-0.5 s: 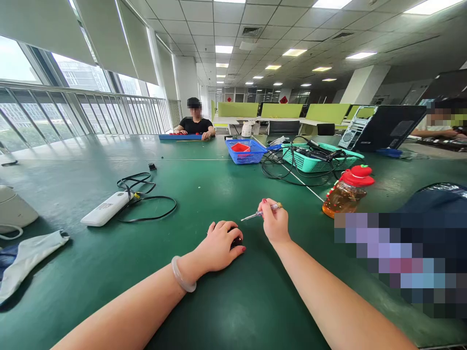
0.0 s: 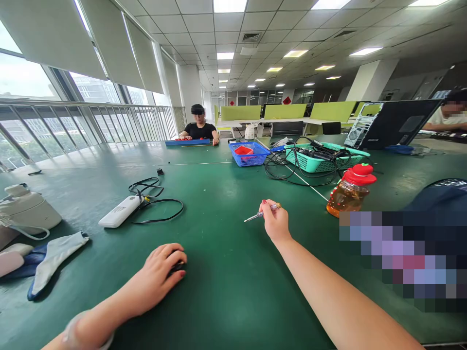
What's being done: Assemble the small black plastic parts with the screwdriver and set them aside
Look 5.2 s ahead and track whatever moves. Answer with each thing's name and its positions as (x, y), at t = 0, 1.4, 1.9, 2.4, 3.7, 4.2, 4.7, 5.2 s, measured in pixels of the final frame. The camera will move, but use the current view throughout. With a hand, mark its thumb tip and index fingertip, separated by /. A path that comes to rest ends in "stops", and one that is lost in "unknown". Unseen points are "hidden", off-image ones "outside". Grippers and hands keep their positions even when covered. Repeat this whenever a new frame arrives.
small silver screwdriver: (260, 214) (258, 215) (258, 216) (258, 216) (257, 216) (257, 203) (249, 210) (246, 222)
small black plastic parts assembly: (178, 265) (105, 255) (100, 262) (100, 264) (107, 256) (235, 226) (229, 218) (227, 217)
left hand: (182, 269)/(184, 266) (105, 248)/(107, 243) (78, 254)/(72, 235) (94, 268)/(93, 264) (113, 255)/(122, 250) (233, 230)/(240, 224) (231, 221)/(234, 207) (231, 223)/(230, 210)
right hand: (263, 201)/(262, 215) (259, 203)/(259, 218) (259, 203)/(259, 218) (258, 203)/(258, 217) (258, 203)/(258, 218) (254, 204)/(251, 207) (246, 210)/(243, 211) (242, 216)/(241, 224)

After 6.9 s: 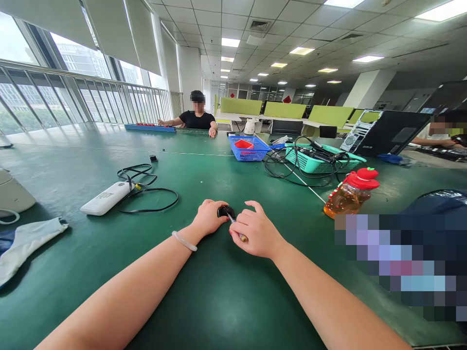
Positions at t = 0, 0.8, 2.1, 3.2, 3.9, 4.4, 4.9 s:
small silver screwdriver: (236, 227) (238, 231) (241, 227) (245, 220) (257, 207) (250, 212) (253, 214)
right hand: (233, 228)/(236, 236) (230, 233)/(238, 238) (231, 228)/(237, 233) (236, 219)/(241, 224) (253, 199)/(254, 211) (244, 206)/(248, 218) (248, 206)/(250, 219)

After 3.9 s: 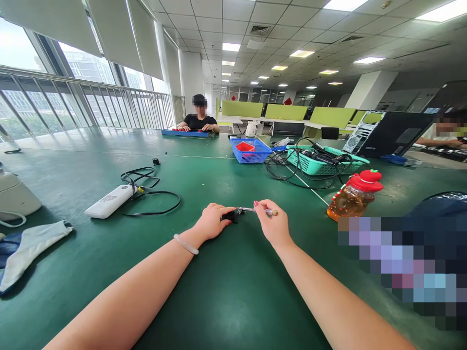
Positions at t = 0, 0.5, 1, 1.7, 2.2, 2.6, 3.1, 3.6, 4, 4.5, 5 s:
small silver screwdriver: (258, 210) (252, 215) (255, 217) (253, 220) (253, 218) (255, 216) (263, 207) (259, 210) (257, 212) (260, 215) (263, 212)
left hand: (229, 221)/(236, 209) (231, 223)/(236, 210) (230, 224)/(237, 211) (231, 225)/(236, 211) (233, 226)/(239, 213) (232, 222)/(238, 212) (218, 211)/(226, 207) (237, 225)/(241, 214) (231, 219)/(234, 206) (237, 223)/(238, 216) (234, 224)/(239, 221)
right hand: (254, 202)/(256, 214) (246, 209)/(250, 221) (250, 209)/(252, 222) (248, 213)/(249, 225) (248, 212)/(248, 224) (250, 208)/(251, 221) (259, 200)/(258, 210) (256, 201)/(255, 214) (255, 201)/(254, 216) (260, 198)/(259, 217) (269, 195)/(264, 213)

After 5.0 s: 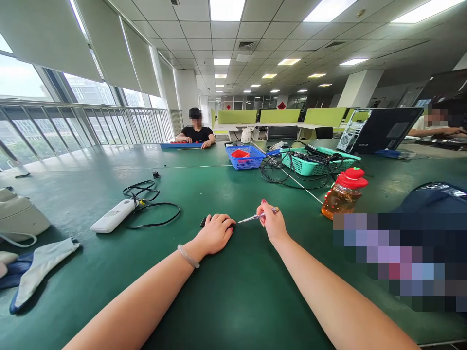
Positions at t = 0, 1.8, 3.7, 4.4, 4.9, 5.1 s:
small black plastic parts assembly: (229, 226) (92, 263) (89, 265) (97, 257) stops
left hand: (232, 229)/(237, 226) (86, 255)/(91, 250) (71, 258)/(80, 246) (101, 257)/(105, 251) stops

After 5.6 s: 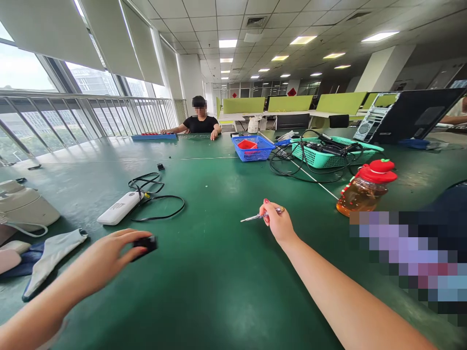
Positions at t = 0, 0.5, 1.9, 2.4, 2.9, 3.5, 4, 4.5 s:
small silver screwdriver: (260, 216) (261, 227) (245, 238) (247, 232) (259, 214) (258, 210) stops
small black plastic parts assembly: (145, 244) (237, 215) (233, 217) stops
left hand: (144, 246)/(150, 238) (237, 216)/(239, 212) (235, 221)/(238, 211) stops
right hand: (264, 199)/(262, 218) (250, 220)/(257, 234) (234, 235)/(241, 242) (239, 228)/(244, 236) (252, 207)/(255, 217) (253, 206)/(255, 210) stops

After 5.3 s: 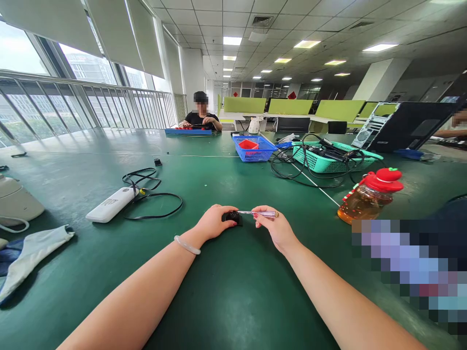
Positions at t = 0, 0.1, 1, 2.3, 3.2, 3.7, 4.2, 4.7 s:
small silver screwdriver: (258, 213) (258, 212) (258, 216) (259, 214) (258, 223) (256, 221) (270, 207) (264, 209)
left hand: (236, 223)/(238, 210) (236, 223)/(239, 210) (236, 223)/(237, 210) (236, 226)/(239, 212) (240, 234)/(243, 217) (241, 229)/(245, 216) (224, 212)/(227, 209) (240, 221)/(244, 210)
right hand: (253, 212)/(253, 212) (257, 209)/(254, 210) (256, 215)/(252, 219) (254, 211)/(252, 218) (253, 222)/(248, 227) (251, 220)/(247, 224) (270, 204)/(265, 207) (263, 206)/(259, 210)

